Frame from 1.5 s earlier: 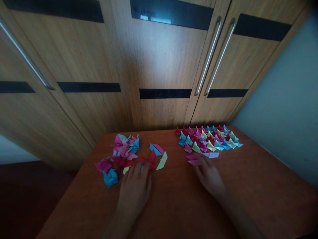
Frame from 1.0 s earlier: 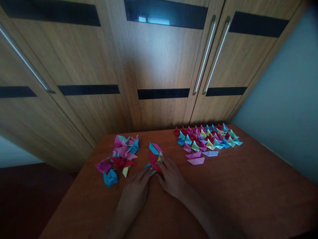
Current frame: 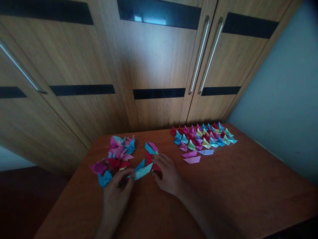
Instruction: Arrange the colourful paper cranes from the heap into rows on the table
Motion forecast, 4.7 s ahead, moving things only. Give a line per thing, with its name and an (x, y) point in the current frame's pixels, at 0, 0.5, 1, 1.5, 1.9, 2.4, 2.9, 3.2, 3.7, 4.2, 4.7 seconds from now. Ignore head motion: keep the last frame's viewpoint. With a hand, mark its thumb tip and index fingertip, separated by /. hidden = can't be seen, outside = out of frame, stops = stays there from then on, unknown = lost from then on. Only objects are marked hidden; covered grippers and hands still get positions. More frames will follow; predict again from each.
light blue paper boat: (143, 172) (162, 167) (198, 158) (211, 159) (208, 157) stops
blue paper boat: (140, 165) (140, 165) (140, 165) (140, 165) (140, 165) (141, 162) (141, 169) (140, 169) (138, 167) (151, 168) (164, 168)
left hand: (133, 175)/(133, 172) (162, 169)/(164, 168) (158, 172)/(157, 178) (157, 174)/(156, 180) (157, 175)/(156, 181) (142, 172)/(145, 163) (141, 172)/(146, 163) (141, 172)/(145, 163) (139, 169)/(143, 158) (152, 172)/(155, 163) (158, 178)/(164, 171)
right hand: (155, 173)/(151, 161) (165, 167)/(166, 168) (203, 158)/(203, 156) (216, 161)/(215, 158) (208, 165)/(208, 159) (185, 167)/(181, 160) (163, 169)/(160, 165) (164, 169)/(160, 165) (164, 170)/(160, 165) (164, 168)/(162, 165) (170, 162)/(171, 163)

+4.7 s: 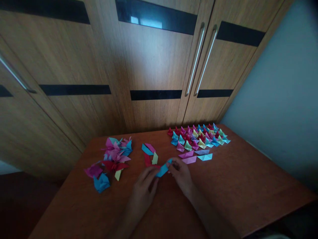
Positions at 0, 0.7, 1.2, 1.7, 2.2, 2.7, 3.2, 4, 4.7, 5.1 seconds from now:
blue paper boat: (164, 169) (219, 150) (218, 150) stops
red paper boat: (148, 159) (148, 159) (148, 159) (148, 159) (148, 161) (150, 166) (151, 170) (203, 150) (220, 155) (220, 154)
left hand: (156, 179)/(162, 172) (159, 183)/(165, 179) (158, 183)/(165, 179) (154, 178)/(159, 175) (144, 170)/(147, 162) (145, 167)/(150, 160) (145, 170)/(148, 176) (156, 169)/(159, 169) (153, 167)/(156, 159) (154, 170)/(156, 165)
right hand: (168, 163)/(168, 164) (222, 149)/(223, 149) (220, 155)/(217, 151) (212, 153)/(210, 146) (158, 171)/(159, 167) (163, 169)/(160, 164) (163, 168)/(160, 165) (206, 150)/(205, 149) (224, 154)/(228, 154) (222, 153)/(227, 154)

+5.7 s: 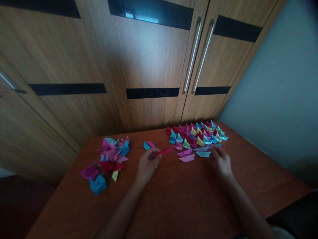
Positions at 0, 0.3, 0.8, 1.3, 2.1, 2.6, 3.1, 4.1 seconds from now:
red paper boat: (163, 152) (187, 149) (216, 142) (227, 144) stops
pale yellow paper boat: (154, 157) (154, 157) (154, 157) (157, 157) (156, 157) (155, 160) (156, 164) (159, 163)
left hand: (161, 155)/(161, 152) (183, 151)/(183, 149) (164, 165)/(166, 163) (156, 167)/(157, 165) (153, 169)/(157, 166) (150, 165)/(152, 160) (154, 170)/(156, 165) (159, 166)/(158, 172)
right hand: (210, 148)/(209, 146) (187, 150)/(186, 151) (218, 143)/(217, 145) (230, 142)/(233, 146) (227, 141)/(235, 145) (234, 141)/(239, 146) (199, 139)/(197, 140) (161, 163)/(160, 167)

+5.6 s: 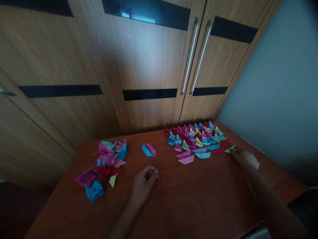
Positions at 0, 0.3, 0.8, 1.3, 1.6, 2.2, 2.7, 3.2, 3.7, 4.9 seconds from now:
magenta paper boat: (151, 149) (151, 149) (151, 149) (151, 149) (151, 149) (149, 148) (151, 164) (158, 158) (156, 160) (189, 167)
blue paper boat: (147, 151) (147, 151) (147, 151) (147, 151) (147, 151) (147, 151) (145, 164) (147, 164) (145, 161) (149, 164)
left hand: (157, 170)/(158, 175) (157, 170)/(158, 176) (158, 171)/(158, 176) (158, 173)/(159, 178) (158, 173)/(159, 178) (146, 169)/(148, 162) (143, 166)/(140, 155) (147, 166)/(148, 165) (143, 163)/(144, 165) (147, 166)/(148, 167)
right hand: (230, 149)/(235, 149) (228, 148)/(233, 147) (225, 145)/(229, 145) (226, 147)/(229, 145) (226, 142)/(226, 139) (150, 153)/(149, 148) (150, 167)/(146, 164) (157, 161)/(156, 158) (158, 157)/(155, 159) (195, 171)/(194, 166)

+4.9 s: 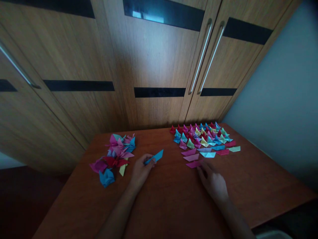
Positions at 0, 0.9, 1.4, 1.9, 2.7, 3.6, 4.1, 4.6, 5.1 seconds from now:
magenta paper boat: (194, 164) (213, 163) (211, 161) stops
blue paper boat: (156, 157) (160, 161) (192, 165) (200, 163) stops
red paper crane: (112, 162) (112, 162) (112, 162) (112, 162) (112, 162) (112, 162) (112, 162) (122, 157) (128, 158)
left hand: (155, 159)/(155, 160) (158, 162)/(159, 161) (185, 165)/(188, 165) (201, 180)/(202, 166) (212, 188)/(206, 170) (194, 185)/(194, 169) (150, 167)/(149, 156) (146, 171)/(142, 160) (133, 172)/(132, 170)
right hand: (200, 168)/(199, 163) (215, 169)/(213, 163) (214, 168)/(211, 160) (215, 168)/(214, 161) (212, 171)/(211, 162) (203, 162)/(202, 153) (180, 162)/(175, 152) (160, 174)/(154, 167) (162, 172)/(157, 165)

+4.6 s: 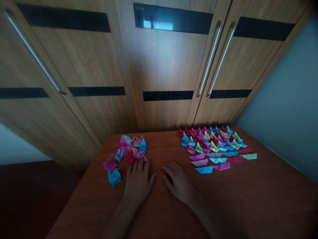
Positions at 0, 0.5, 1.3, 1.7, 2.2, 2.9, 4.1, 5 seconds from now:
yellow paper boat: hidden hidden (144, 162) (164, 164) (177, 162) (240, 163) (240, 163) (234, 164)
left hand: (153, 172)/(149, 161) (141, 172)/(140, 170) (138, 169)/(139, 168) (158, 170)/(159, 165) (176, 166)/(173, 171) (173, 174)/(175, 178) (172, 179)/(176, 181) (172, 178)/(175, 181)
right hand: (167, 177)/(161, 168) (169, 174)/(163, 167) (170, 174)/(164, 167) (171, 167)/(168, 162) (177, 162)/(177, 165) (244, 161)/(248, 162) (239, 164)/(241, 159) (228, 163)/(229, 161)

